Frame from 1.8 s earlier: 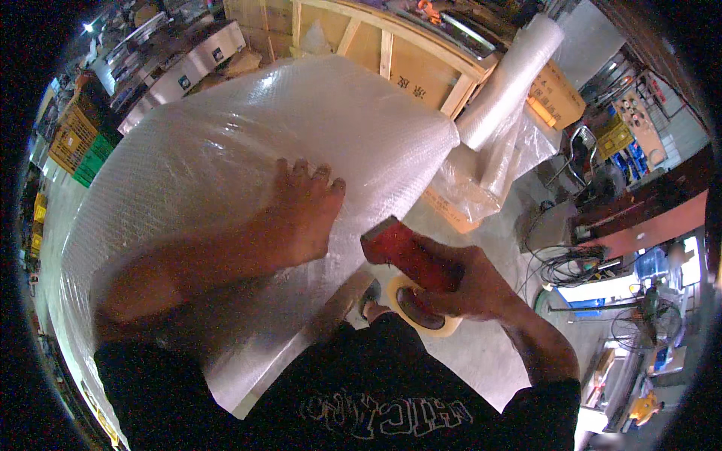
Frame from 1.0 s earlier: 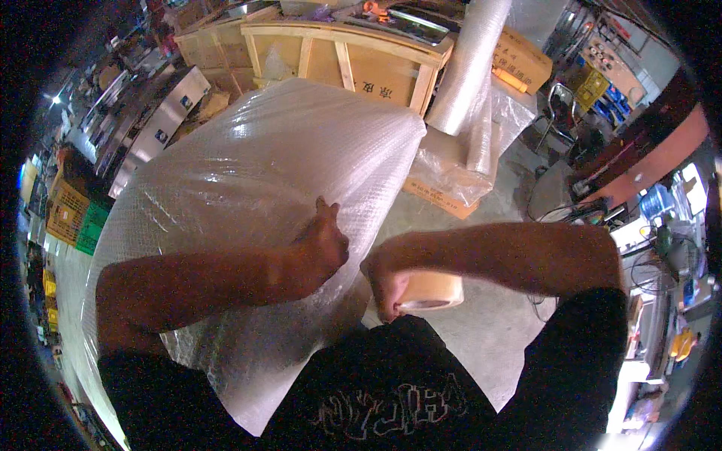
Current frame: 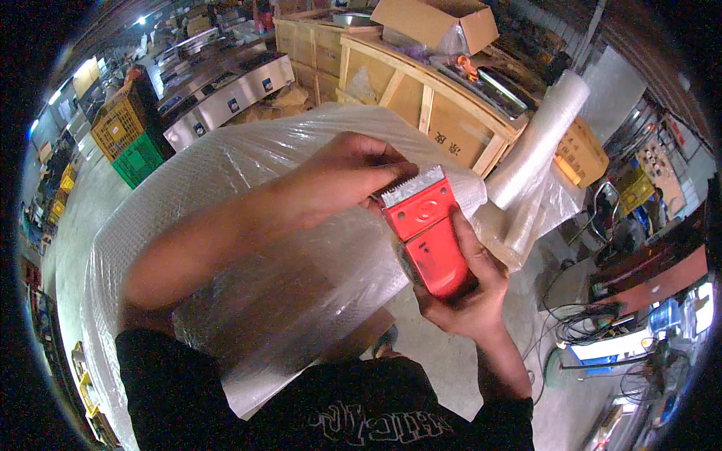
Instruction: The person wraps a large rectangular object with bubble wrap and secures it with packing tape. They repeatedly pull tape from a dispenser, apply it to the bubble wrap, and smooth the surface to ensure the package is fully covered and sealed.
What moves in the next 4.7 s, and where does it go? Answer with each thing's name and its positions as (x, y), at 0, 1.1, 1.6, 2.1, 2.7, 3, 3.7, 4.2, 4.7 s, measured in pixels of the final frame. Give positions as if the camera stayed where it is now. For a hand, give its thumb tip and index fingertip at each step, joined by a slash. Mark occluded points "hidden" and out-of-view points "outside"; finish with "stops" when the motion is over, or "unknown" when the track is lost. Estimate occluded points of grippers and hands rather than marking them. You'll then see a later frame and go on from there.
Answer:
red tape dispenser with tape roll: (429, 235) (435, 346) (410, 346) (446, 347) (469, 378) (470, 342) (469, 226) (473, 261) (447, 276)
left hand: (411, 164)/(411, 179) (342, 213)/(334, 208) (345, 307)/(350, 298) (362, 399)/(358, 378) (455, 353)/(447, 355) (456, 318)/(451, 322) (419, 181)/(423, 158) (428, 240)/(434, 209) (433, 246)/(441, 231)
right hand: (424, 287)/(457, 209) (437, 371)/(429, 321) (368, 367)/(362, 341) (441, 363)/(449, 334) (472, 400)/(477, 364) (474, 366)/(475, 335) (473, 243)/(468, 216) (483, 282)/(473, 251) (448, 284)/(445, 275)

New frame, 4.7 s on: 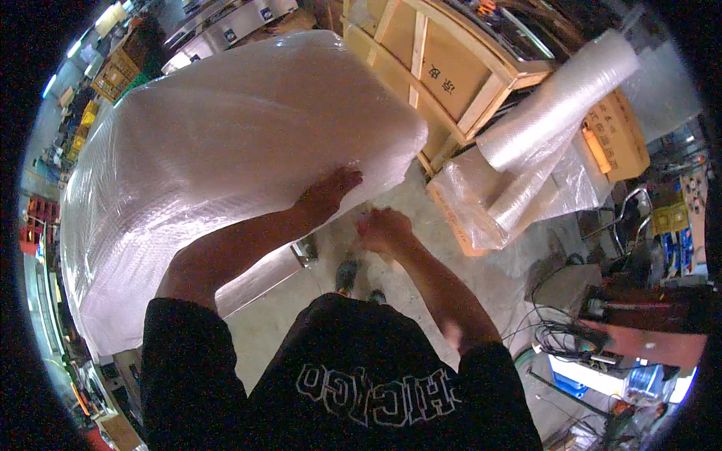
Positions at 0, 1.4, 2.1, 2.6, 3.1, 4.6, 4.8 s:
red tape dispenser with tape roll: (370, 233) (412, 228) (393, 289) (373, 278) (338, 269) (352, 391) (374, 388)
left hand: (344, 194)/(360, 178) (379, 112)/(380, 90) (377, 208)/(378, 183) (350, 261)/(362, 246) (311, 206)/(314, 194) (285, 315)/(292, 296) (304, 361)/(311, 346)
right hand: (365, 244)/(370, 231) (404, 249)/(413, 224) (382, 302)/(396, 284) (373, 303)/(377, 273) (336, 290)/(340, 261) (347, 379)/(356, 371) (365, 383)/(370, 370)

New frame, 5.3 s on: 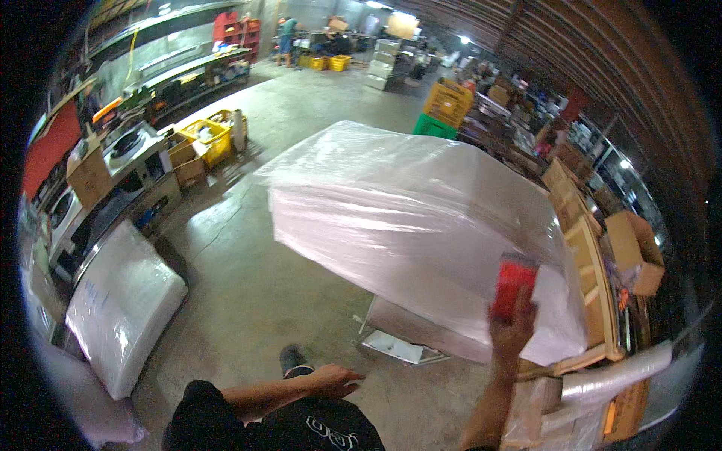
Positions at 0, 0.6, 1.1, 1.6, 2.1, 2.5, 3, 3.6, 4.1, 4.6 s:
red tape dispenser with tape roll: (513, 290) (482, 175) (471, 159) stops
large bubble wrap sheet: (423, 220) (423, 220) (356, 167) (356, 173) (362, 183) (368, 180) (372, 183) (366, 199) (375, 213) (374, 215)
left hand: (357, 389)/(363, 380) (227, 197)/(231, 205) (256, 198)/(257, 210) (255, 197)/(255, 210) (290, 173)/(290, 177) (290, 165)/(290, 171) (316, 158)/(321, 171) (328, 167)/(330, 177) (334, 177)/(337, 186) (311, 229)/(309, 229)
right hand: (491, 309)/(525, 284) (469, 197)/(477, 185) (275, 219)/(280, 236) (272, 224)/(278, 230) (267, 232)/(265, 239) (255, 215)/(252, 219) (261, 208)/(262, 218) (249, 236)/(243, 241) (252, 241)/(249, 247) (260, 254)/(263, 259)

